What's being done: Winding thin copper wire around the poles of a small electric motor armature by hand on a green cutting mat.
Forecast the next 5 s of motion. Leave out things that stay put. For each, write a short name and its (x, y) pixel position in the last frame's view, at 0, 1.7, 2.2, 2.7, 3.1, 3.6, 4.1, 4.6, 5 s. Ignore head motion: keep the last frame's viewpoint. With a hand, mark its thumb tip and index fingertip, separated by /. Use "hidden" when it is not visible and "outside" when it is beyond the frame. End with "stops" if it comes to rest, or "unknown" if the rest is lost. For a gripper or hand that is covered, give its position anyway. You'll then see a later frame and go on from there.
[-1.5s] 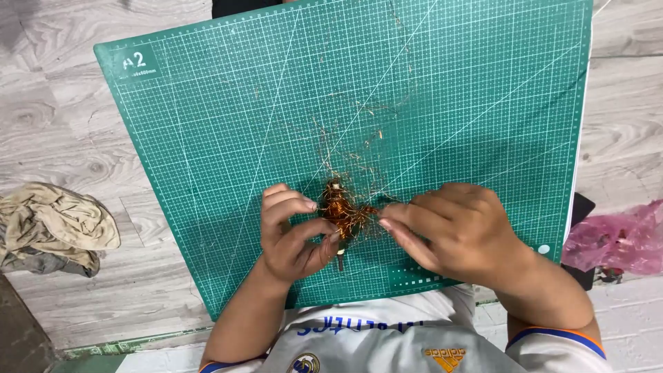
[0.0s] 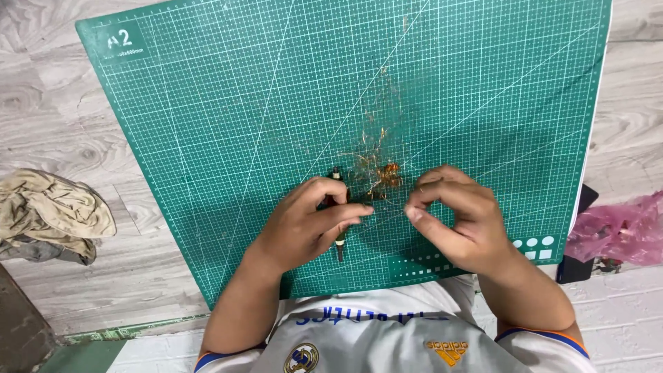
tangle of thin copper wire: (377, 176) (312, 148) (318, 159) (320, 136) (322, 124) (325, 113) (395, 170) (439, 203) (431, 221)
left hand: (354, 213)/(367, 212) (285, 164)/(281, 160) (244, 157)/(244, 154) (199, 201)/(137, 195) (380, 190)/(378, 149) (366, 146)/(371, 151) (469, 254)/(475, 242) (430, 229)/(445, 176) (412, 229)/(408, 219)
right hand: (413, 208)/(407, 210) outside unknown

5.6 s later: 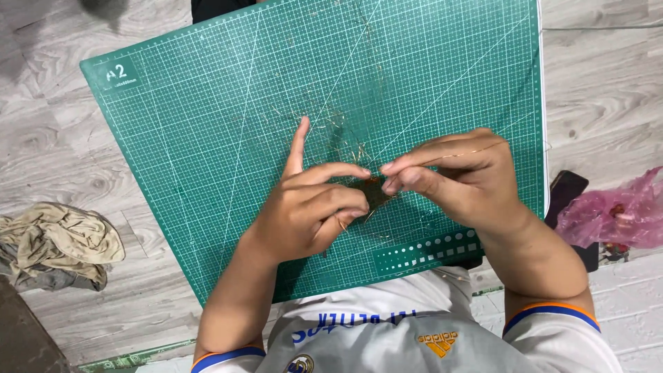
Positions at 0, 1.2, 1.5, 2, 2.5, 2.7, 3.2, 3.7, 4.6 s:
tangle of thin copper wire: (371, 191) (298, 204) (319, 207) (319, 209) (332, 208) (329, 207) (331, 208) (335, 221) (345, 205)
left hand: (361, 204)/(364, 208) (273, 212)/(279, 223) (299, 219)/(301, 225) (316, 224)/(319, 224) (315, 229)/(318, 229) (313, 228)/(321, 228) (310, 226)/(318, 225) (307, 227)/(313, 227) (309, 234)/(317, 236)
right hand: (397, 176)/(386, 169) (600, 118)/(585, 116) (567, 133)/(547, 139) (335, 221)/(327, 203) (338, 199)/(334, 195) (328, 217)/(324, 208) (335, 213)/(331, 198) (317, 215)/(317, 210) (409, 142)/(413, 148)

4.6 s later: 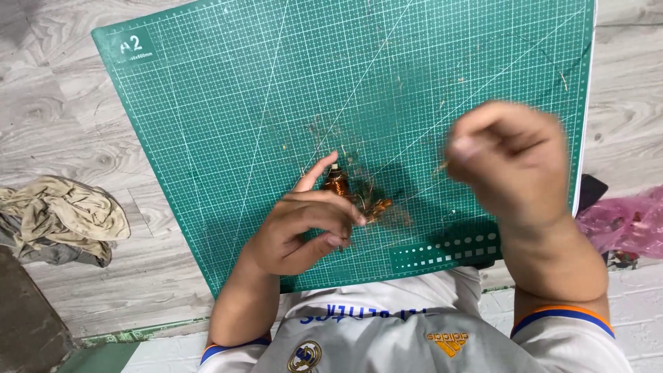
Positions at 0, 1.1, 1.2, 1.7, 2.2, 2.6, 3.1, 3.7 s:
tangle of thin copper wire: (378, 207) (305, 215) (310, 219) (304, 229) (326, 229) (327, 238) (341, 238) (343, 245)
left hand: (339, 237)/(346, 238) (274, 209)/(274, 210) (283, 210)/(282, 212) (293, 218)/(295, 223) (290, 224)/(298, 224) (301, 228)/(311, 227) (310, 227)/(317, 224) (319, 235)/(321, 233)
right hand: (453, 144)/(457, 150) (632, 213)/(599, 198) (542, 263)/(526, 261) (306, 206)/(282, 202) (325, 192)/(328, 189) (391, 128)/(391, 125) (352, 166)/(353, 156) (405, 111)/(407, 108)

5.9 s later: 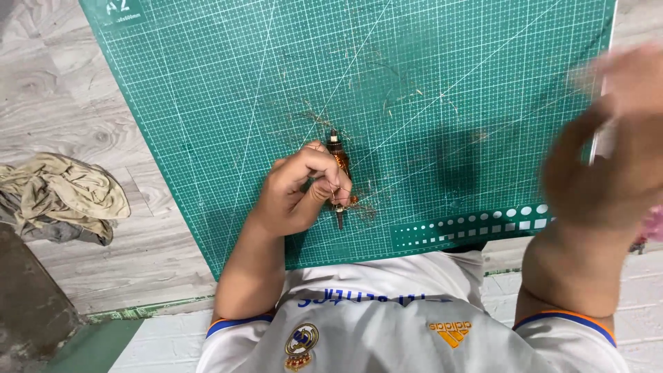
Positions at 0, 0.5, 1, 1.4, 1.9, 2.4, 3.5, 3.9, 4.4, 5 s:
tangle of thin copper wire: (362, 203) (353, 204) (355, 204) (362, 204) (371, 207) (398, 214) (384, 227) (391, 221) (403, 214) (381, 217)
left hand: (331, 183)/(336, 184) (326, 186)/(332, 187) (331, 189)/(338, 188) (330, 192)/(338, 195) (372, 205)/(362, 192) (402, 208)/(402, 190) (419, 222)/(427, 218) (430, 215)/(439, 213) (394, 187)/(393, 184) (377, 197)/(379, 186)
right hand: (561, 100)/(548, 92) (377, 193)/(367, 177) (355, 193)/(351, 194) (354, 169)/(351, 168) (365, 156)/(358, 154) (384, 164)/(380, 160) (531, 239)/(527, 240) (658, 220)/(642, 231) unknown

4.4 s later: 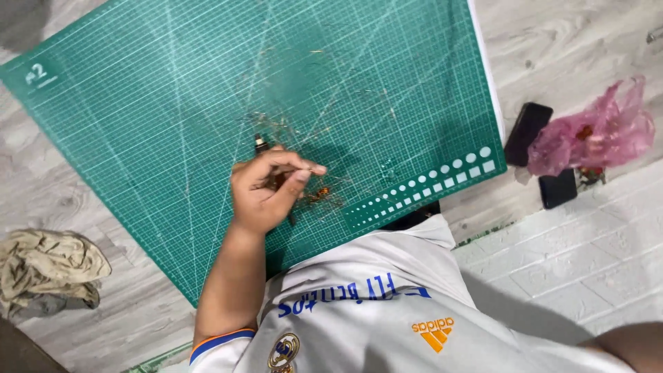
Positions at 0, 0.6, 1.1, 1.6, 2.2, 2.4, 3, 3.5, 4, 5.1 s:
tangle of thin copper wire: (322, 194) (309, 203) (307, 206) (310, 185) (311, 181) (316, 184) (316, 196) (320, 203) (321, 202) (304, 210)
left hand: (307, 171)/(306, 169) (291, 183)/(291, 174) (279, 187)/(291, 153) (280, 173)/(279, 167) (283, 176)/(280, 174) (293, 182)/(286, 177) (312, 196)/(306, 190) (308, 202)/(306, 202) (305, 204)/(300, 206) (279, 210)/(285, 208)

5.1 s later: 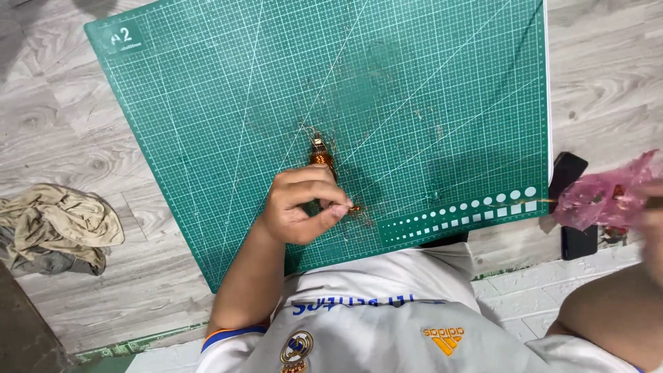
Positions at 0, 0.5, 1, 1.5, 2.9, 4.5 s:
tangle of thin copper wire: (355, 212) (362, 225) (359, 235) (366, 231) (341, 229) (283, 194)
left hand: (344, 207)/(347, 207) (345, 213)/(349, 209) (351, 225)/(357, 221) (355, 225)/(359, 221) (321, 213)/(328, 217) (226, 174)/(227, 174)
right hand: (584, 204)/(574, 190) (549, 129)/(526, 137) (574, 106)/(555, 111) (376, 219)/(358, 195) unknown

